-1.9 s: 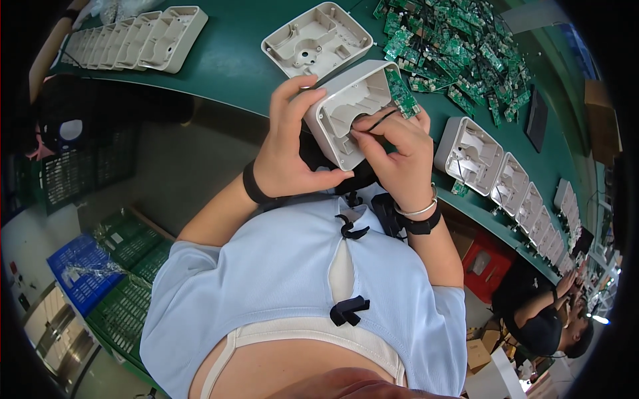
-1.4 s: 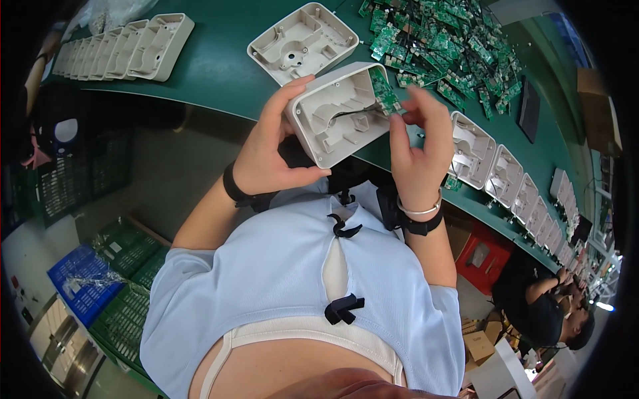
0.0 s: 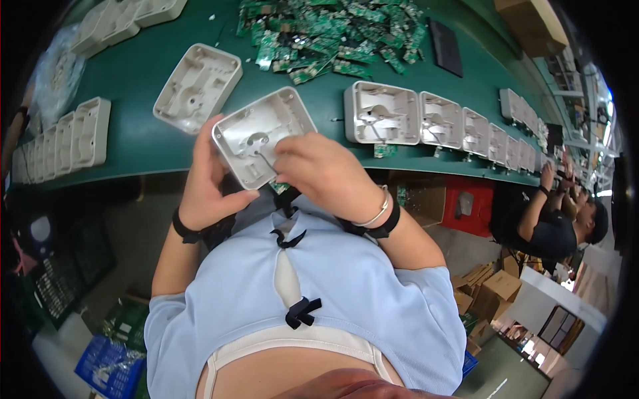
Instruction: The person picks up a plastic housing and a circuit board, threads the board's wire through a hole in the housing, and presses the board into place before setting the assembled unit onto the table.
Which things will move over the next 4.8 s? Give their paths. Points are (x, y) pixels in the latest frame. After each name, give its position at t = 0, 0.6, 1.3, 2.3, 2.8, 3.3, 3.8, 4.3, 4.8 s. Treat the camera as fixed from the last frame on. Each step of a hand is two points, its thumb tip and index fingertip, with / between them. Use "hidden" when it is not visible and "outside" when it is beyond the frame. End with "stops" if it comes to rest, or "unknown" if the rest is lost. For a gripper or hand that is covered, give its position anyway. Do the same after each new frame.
white plastic housing: (264, 136) (315, 113) (261, 124) stops
green circuit board with wire: (281, 186) (297, 164) (302, 156) stops
white plastic housing: (198, 88) (198, 88) (198, 88) (186, 111) (184, 126) (183, 132) (185, 139) (184, 138) (182, 134)
green circuit board with wire: hidden hidden hidden (366, 30) (271, 33) (204, 81) (193, 86) (201, 96) (205, 136)
left hand: (254, 193)/(220, 114) (249, 166)/(235, 107) (205, 142)/(151, 101) (202, 152)/(143, 121) (207, 165)/(145, 131) (205, 170)/(146, 134) (211, 175)/(151, 136) (204, 176)/(149, 133) (201, 175)/(149, 129)
right hand: (284, 181)/(279, 167) (307, 164)/(302, 157) (412, 63)/(413, 49) (383, 22)/(371, 21) (248, 71)/(242, 73) (199, 129)/(200, 125) (203, 133)/(206, 128) (227, 108)/(205, 91) (212, 151)/(199, 144)

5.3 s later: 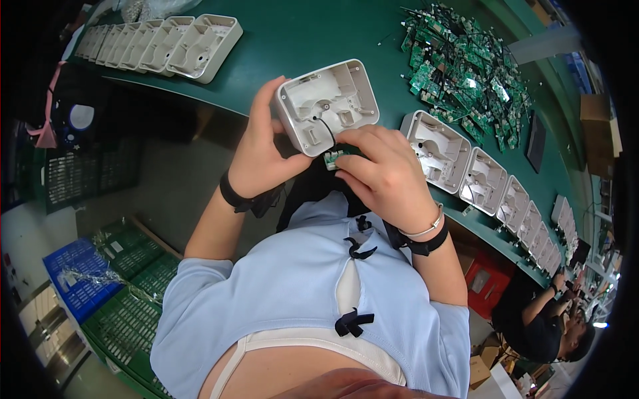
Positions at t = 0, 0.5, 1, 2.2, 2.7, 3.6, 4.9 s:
white plastic housing: (437, 151) (437, 151) (437, 151) (437, 151) (437, 151) (437, 151) (441, 165)
white plastic housing: (327, 107) (325, 106) (321, 99) (327, 109) (326, 109) (361, 114) (375, 130)
green circuit board with wire: (334, 160) (331, 159) (328, 149) (329, 158) (338, 155) (326, 153) (351, 163)
white plastic housing: (485, 181) (485, 181) (485, 181) (485, 181) (485, 181) (485, 181) (493, 198)
green circuit board with wire: (467, 210) (467, 210) (467, 210) (467, 210) (467, 210) (467, 210) (484, 224)
green circuit board with wire: hidden hidden hidden hidden hidden (508, 228) (489, 230)
left hand: (314, 153)/(284, 81) (313, 151)/(284, 78) (308, 147)/(274, 76) (312, 153)/(285, 77) (305, 157)/(281, 76) (309, 144)/(322, 71) (303, 134)/(328, 98)
right hand: (349, 172)/(343, 160) (340, 158)/(334, 146) (336, 162)/(332, 136) (341, 169)/(337, 155) (323, 163)/(328, 146) (333, 153)/(335, 147) (514, 227)/(519, 227)

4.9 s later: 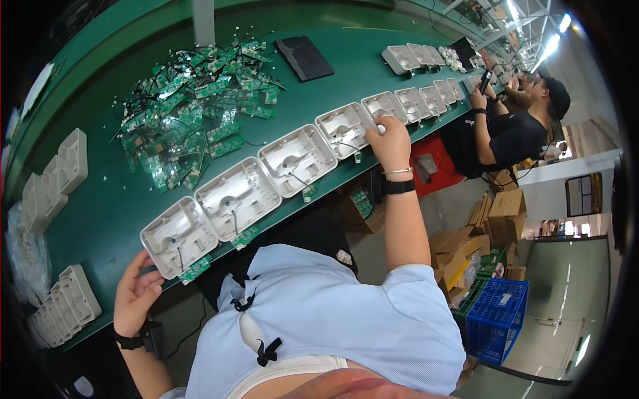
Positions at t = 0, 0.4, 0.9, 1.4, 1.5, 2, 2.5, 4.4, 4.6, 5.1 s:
white plastic housing: (238, 198) (292, 168) (330, 146) (354, 133) (366, 132) stops
green circuit board with wire: (245, 237) (300, 203) (337, 179) (362, 163) (374, 163) (370, 160) stops
white plastic housing: (180, 237) (231, 204) (278, 175) (301, 159) (311, 157) stops
green circuit board with wire: (196, 269) (248, 236) (293, 206) (316, 189) (323, 190) (331, 184) stops
white plastic housing: (72, 160) (72, 160) (72, 160) (72, 160) (72, 160) (72, 160) (78, 152) (224, 218) (227, 220) (231, 226)
white plastic housing: (53, 187) (53, 187) (53, 187) (53, 187) (53, 187) (53, 187) (56, 181) (153, 247) stops
green circuit board with wire: hidden hidden hidden hidden hidden hidden hidden (265, 170) (267, 172) (258, 196)
white plastic housing: (298, 162) (344, 136) (373, 122) (386, 113) (397, 115) (396, 110) stops
white plastic housing: (345, 130) (378, 114) (398, 105) (412, 100) (423, 103) (417, 99) stops
white plastic housing: (384, 109) (406, 98) (420, 93) (432, 89) (439, 94) (432, 93) stops
white plastic housing: (412, 104) (430, 98) (441, 94) (450, 89) (457, 94) (445, 92) (445, 92) hidden hidden hidden
white plastic housing: (432, 100) (446, 96) (456, 93) (463, 88) (470, 95) (459, 93) (459, 93) hidden hidden hidden
white plastic housing: (445, 93) (458, 92) (467, 90) hidden hidden hidden hidden hidden hidden hidden
green circuit board with wire: (309, 193) (356, 164) (384, 146) hidden hidden hidden hidden hidden hidden hidden
green circuit board with wire: (357, 157) (390, 137) (409, 127) hidden hidden hidden hidden hidden hidden hidden
left hand: (156, 289)/(146, 249) (198, 270)/(198, 227) (242, 234)/(246, 201) (287, 210)/(290, 181) (301, 206)/(303, 175) (176, 172)/(163, 151) (100, 164)/(70, 172) (237, 257)/(201, 231) (237, 255)/(195, 232) (249, 258)/(196, 236)
right hand: (371, 129)/(376, 122) (397, 114)/(400, 107) (413, 106)/(415, 99) (428, 101)/(430, 94) (432, 105)/(435, 98) (414, 114)/(414, 104) (369, 132)/(367, 120) (243, 225)/(240, 219) (242, 224)/(239, 221) (242, 239)/(239, 236)

